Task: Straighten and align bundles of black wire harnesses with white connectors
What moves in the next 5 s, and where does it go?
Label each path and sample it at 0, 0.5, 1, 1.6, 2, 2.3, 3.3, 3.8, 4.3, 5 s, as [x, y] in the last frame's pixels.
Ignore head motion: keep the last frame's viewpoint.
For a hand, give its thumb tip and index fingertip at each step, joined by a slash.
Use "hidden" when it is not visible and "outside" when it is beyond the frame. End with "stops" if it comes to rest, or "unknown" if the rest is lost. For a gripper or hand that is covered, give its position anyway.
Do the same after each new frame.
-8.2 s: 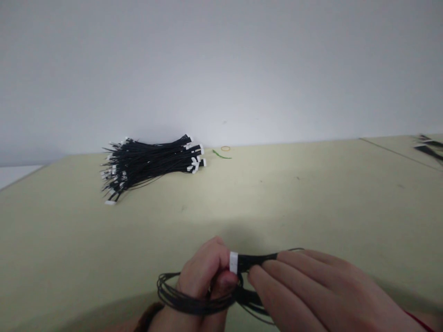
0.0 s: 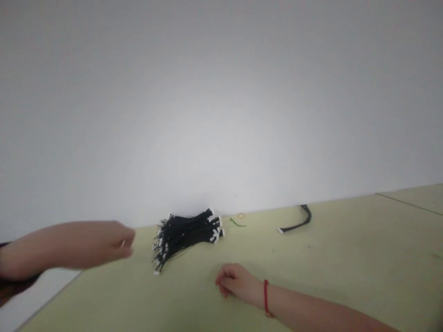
black wire harness with loose wires: hidden hidden hidden [217, 267] [244, 251] [233, 226] [202, 258] [209, 252] [222, 249] [231, 261]
right hand: [209, 278]/[207, 278] [216, 283]/[216, 287] [219, 268]/[217, 265] [287, 324]/[276, 331] [294, 267]/[291, 266] [292, 236]/[287, 213] [263, 323]/[264, 323] [257, 310]/[263, 314] [277, 268]/[274, 273] [248, 271]/[250, 274]

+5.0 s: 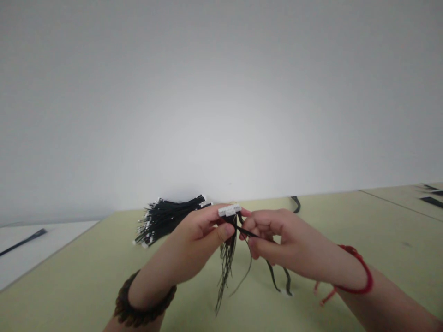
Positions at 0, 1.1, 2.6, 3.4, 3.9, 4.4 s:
black wire harness with loose wires: [233, 237] [231, 232] [216, 234] [191, 208] [207, 216] [232, 257]
right hand: [251, 248]/[253, 250] [244, 231]/[240, 237] [222, 277]/[217, 258] [256, 238]/[263, 254] [298, 244]/[285, 243] [256, 230]/[247, 231]

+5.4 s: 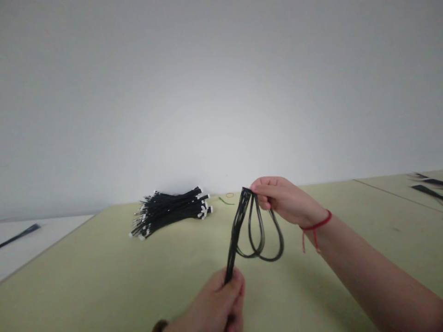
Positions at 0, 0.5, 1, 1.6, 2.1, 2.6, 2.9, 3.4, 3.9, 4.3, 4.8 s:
black wire harness with loose wires: [246, 231] [260, 287] [255, 294] [251, 299] [271, 270] [270, 331] [254, 320] [247, 314] [240, 314] [239, 308] [244, 309]
left hand: [246, 261]/[247, 288] outside/[269, 316] [249, 304]/[239, 286] [219, 247]/[216, 251] outside [244, 330]/[253, 306] [226, 283]/[230, 287] [227, 295]/[227, 294] [223, 279]/[227, 299] [221, 273]/[223, 293] [218, 289]/[221, 293]
right hand: [243, 190]/[242, 197] [226, 257]/[225, 263] [221, 262]/[221, 266] [224, 269]/[222, 273] [233, 232]/[231, 231] [220, 297]/[224, 302] [219, 297]/[227, 301] [215, 286]/[225, 294] [211, 266]/[219, 284] [216, 259]/[223, 276] [226, 298]/[225, 283]

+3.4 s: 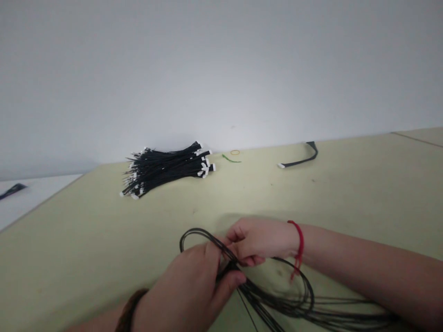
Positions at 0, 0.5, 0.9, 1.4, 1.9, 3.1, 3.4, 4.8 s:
black wire harness with loose wires: [263, 291] [256, 293] [255, 290] [260, 287] [271, 274] [254, 253] [243, 248] [239, 265]
left hand: [238, 271]/[236, 266] [231, 252]/[235, 269] [230, 249]/[232, 270] [225, 263]/[229, 267] [241, 256]/[246, 268] [224, 232]/[221, 239] [220, 231]/[220, 241] [231, 248]/[224, 261]
right hand: [220, 258]/[234, 266] [215, 238]/[226, 255] [221, 231]/[231, 247] [235, 273]/[233, 254] [242, 257]/[241, 254] [268, 242]/[275, 246] [268, 269]/[258, 259] [249, 269]/[250, 285]

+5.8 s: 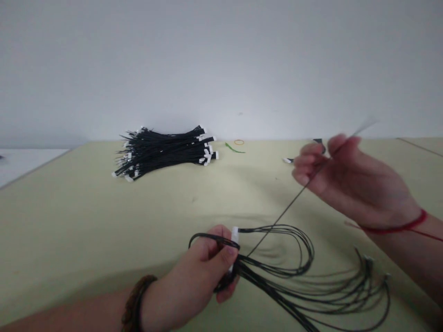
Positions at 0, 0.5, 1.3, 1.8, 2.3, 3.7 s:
black wire harness with loose wires: [270, 272] [258, 274] [257, 276] [257, 278] [249, 259] [256, 274]
left hand: [244, 244]/[232, 258] [241, 248]/[239, 257] [242, 252]/[236, 262] [248, 253]/[238, 264] [238, 241]/[230, 250] [243, 247]/[238, 243]
right hand: [335, 146]/[323, 163] [268, 253]/[274, 265] [267, 255]/[272, 270] [266, 253]/[274, 265] unknown

